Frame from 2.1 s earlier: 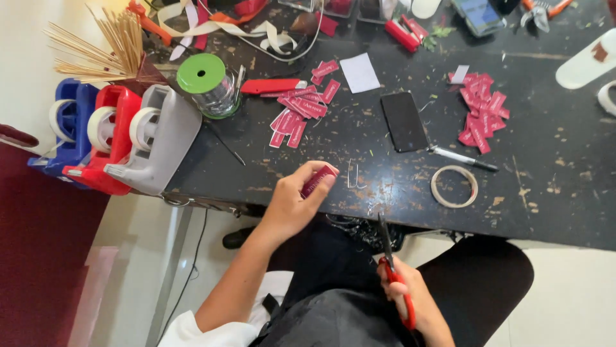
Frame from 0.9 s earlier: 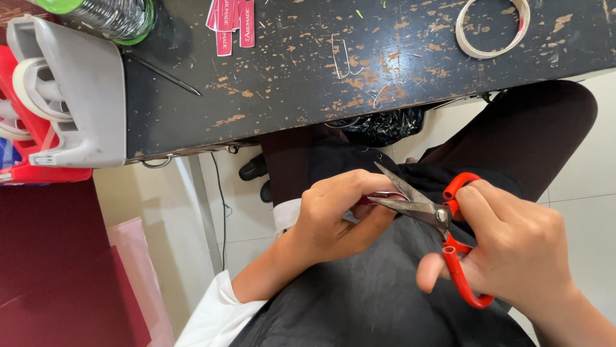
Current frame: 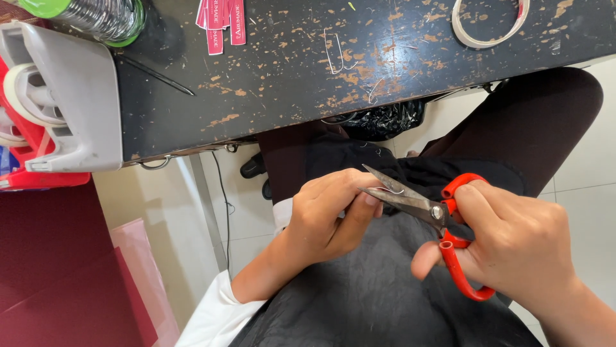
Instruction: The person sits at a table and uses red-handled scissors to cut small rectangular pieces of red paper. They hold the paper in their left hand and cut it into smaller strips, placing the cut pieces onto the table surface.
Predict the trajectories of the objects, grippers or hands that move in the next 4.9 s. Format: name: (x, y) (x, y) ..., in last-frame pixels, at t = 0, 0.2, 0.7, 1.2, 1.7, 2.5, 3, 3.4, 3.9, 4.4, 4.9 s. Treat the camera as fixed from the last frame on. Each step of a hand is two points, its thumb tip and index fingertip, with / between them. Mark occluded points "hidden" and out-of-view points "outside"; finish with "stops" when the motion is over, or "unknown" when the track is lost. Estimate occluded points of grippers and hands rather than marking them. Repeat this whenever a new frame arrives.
red-handled scissors: (438, 216) (437, 214) (434, 207) (410, 138) (423, 65) (423, 166) (435, 187) (437, 193) stops
red paper label: (377, 198) (378, 196) (376, 192) (364, 116) (355, 101) (369, 127) (378, 173) (377, 179) (382, 180) stops
left hand: (371, 193)/(381, 194) (369, 191)/(380, 193) (361, 183)/(370, 199) (355, 104)/(354, 131) (370, 104)/(371, 99) (366, 125)/(379, 128) (386, 172)/(393, 167) (389, 178)/(394, 176) (387, 178)/(394, 177) (379, 178)/(395, 173) (375, 173)/(381, 184)
right hand: (409, 266)/(472, 217) (403, 261)/(483, 227) (399, 249)/(482, 225) (382, 169)/(440, 154) (378, 93)/(407, 102) (402, 228)/(429, 174) (404, 249)/(459, 187) (405, 258)/(471, 203) (403, 260)/(470, 199) (410, 255)/(470, 201) (409, 251)/(467, 200)

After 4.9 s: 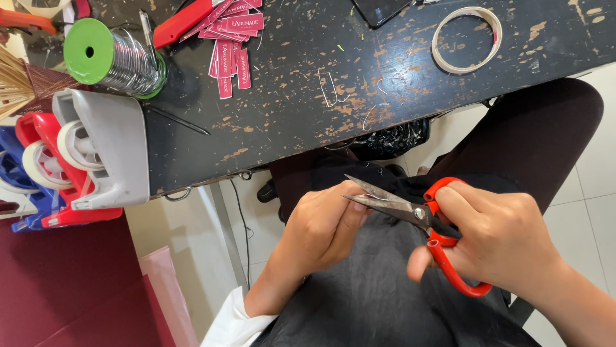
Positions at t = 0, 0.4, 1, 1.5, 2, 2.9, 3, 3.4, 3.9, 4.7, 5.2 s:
red-handled scissors: (422, 215) (416, 207) (390, 127) (384, 89) (374, 108) (371, 164) (373, 172) (379, 186) stops
red paper label: (367, 201) (363, 196) (346, 104) (334, 121) (322, 111) (306, 123) (308, 133) (313, 154) (314, 159) (310, 163) (311, 163)
left hand: (358, 200)/(368, 209) (354, 192)/(361, 200) (340, 104)/(348, 112) (352, 118)/(332, 87) (340, 119)/(331, 112) (328, 133)/(312, 122) (332, 150)/(314, 135) (337, 174)/(315, 153) (340, 181)/(316, 166) (338, 181)/(309, 176) (338, 180)/(309, 175)
right hand: (402, 269)/(455, 218) (395, 254)/(449, 212) (377, 152)/(414, 144) (360, 115)/(380, 118) (365, 107)/(354, 139) (352, 213)/(382, 179) (351, 229)/(384, 183) (355, 259)/(392, 196) (356, 248)/(403, 200) (355, 230)/(415, 206) (356, 228)/(414, 204)

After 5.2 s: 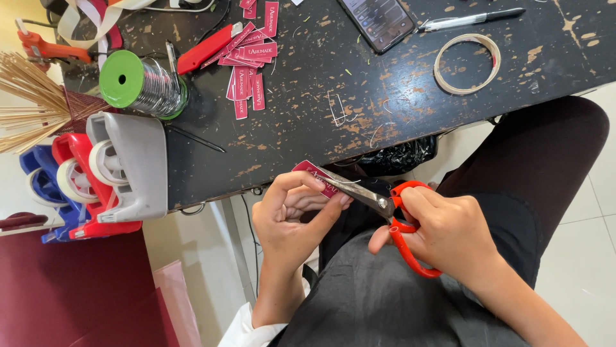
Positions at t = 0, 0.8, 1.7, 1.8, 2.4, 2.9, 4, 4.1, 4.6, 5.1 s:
red-handled scissors: (385, 205) (384, 216) (393, 215) (393, 214) (390, 209) (385, 192) (375, 172) stops
red paper label: (321, 181) (335, 186) (353, 202) (353, 201) (351, 196) (346, 175) (339, 149) stops
left hand: (346, 197)/(319, 192) (332, 184)/(322, 171) (351, 200)/(341, 195) (350, 201)/(340, 195) (349, 195)/(338, 188) (346, 174)/(337, 165) (337, 148)/(322, 126) stops
right hand: (364, 243)/(419, 220) (408, 253)/(404, 237) (378, 265)/(420, 227) (376, 262)/(423, 228) (363, 240)/(422, 223) (358, 222)/(408, 213) (361, 191)/(389, 191) (359, 191)/(391, 192) (361, 194)/(394, 194) (377, 196)/(386, 194)

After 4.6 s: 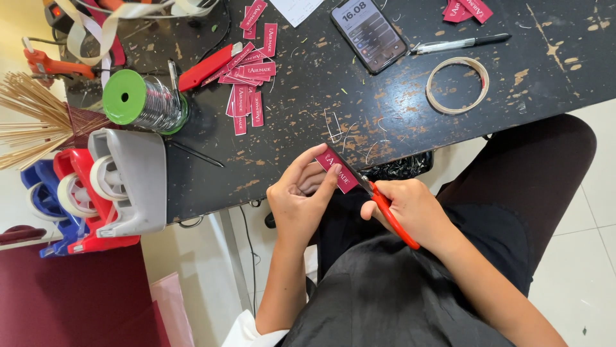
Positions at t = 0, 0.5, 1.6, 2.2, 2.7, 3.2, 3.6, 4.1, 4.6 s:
red-handled scissors: (372, 190) (373, 193) (372, 190) (374, 194) (372, 194) (371, 193) (371, 186) (412, 155) (391, 211)
red paper label: (337, 170) (338, 169) (342, 170) (343, 172) (342, 173) (341, 172) (342, 173) (364, 178) (332, 172)
left hand: (334, 169)/(321, 147) (334, 168)/(320, 147) (340, 167)/(326, 145) (343, 169)/(330, 146) (341, 170)/(328, 147) (339, 169)/(327, 147) (342, 165)/(331, 151) (367, 191)/(363, 185) (348, 190)/(335, 178)
right hand: (356, 211)/(389, 211) (372, 214)/(381, 211) (358, 203)/(388, 211) (371, 206)/(385, 209) (367, 206)/(384, 212) (362, 202)/(384, 211) (354, 197)/(373, 209) (379, 172)/(394, 184) (383, 240)/(388, 217)

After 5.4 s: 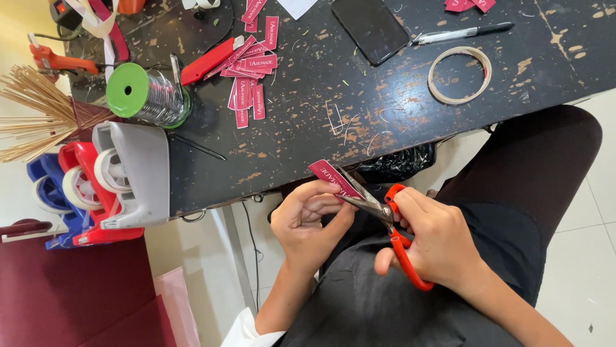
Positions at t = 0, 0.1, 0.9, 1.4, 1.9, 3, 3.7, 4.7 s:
left hand: (351, 204)/(333, 190) (353, 205)/(335, 191) (353, 209)/(335, 192) (353, 209)/(335, 193) (353, 210)/(335, 194) (353, 207)/(329, 189) (351, 195)/(327, 167) (352, 190)/(328, 161)
right hand: (371, 267)/(404, 223) (373, 268)/(404, 224) (374, 272)/(403, 225) (373, 274)/(403, 225) (372, 274)/(402, 225) (364, 254)/(415, 231) (374, 242)/(405, 227) (363, 243)/(395, 223)

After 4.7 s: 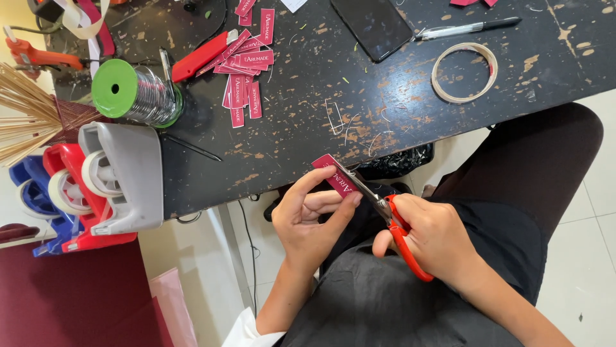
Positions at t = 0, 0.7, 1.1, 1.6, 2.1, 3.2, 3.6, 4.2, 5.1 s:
red-handled scissors: (386, 210) (384, 205) (381, 204) (379, 202) (375, 184) (388, 159) (386, 156) (383, 158) (390, 171)
red paper label: (336, 176) (341, 173) (343, 177) (346, 182) (345, 158) outside hidden hidden hidden
red paper label: (254, 100) (254, 100) (254, 100) (254, 100) (254, 100) (254, 100) (254, 100) (269, 117) (297, 148)
left hand: (356, 196)/(331, 166) (357, 192)/(333, 161) (332, 177)/(328, 159) (339, 173)/(334, 162) (336, 149)/(331, 137) outside (378, 96)/(374, 71) (256, 90)/(257, 100) (300, 148)/(301, 139)
right hand: (367, 248)/(398, 227) (364, 233)/(400, 227) (364, 229)/(399, 226) (367, 229)/(389, 219) (354, 208)/(387, 205) (408, 141)/(399, 188) (405, 142)/(396, 190) (396, 148)/(389, 193) (382, 186)/(411, 193)

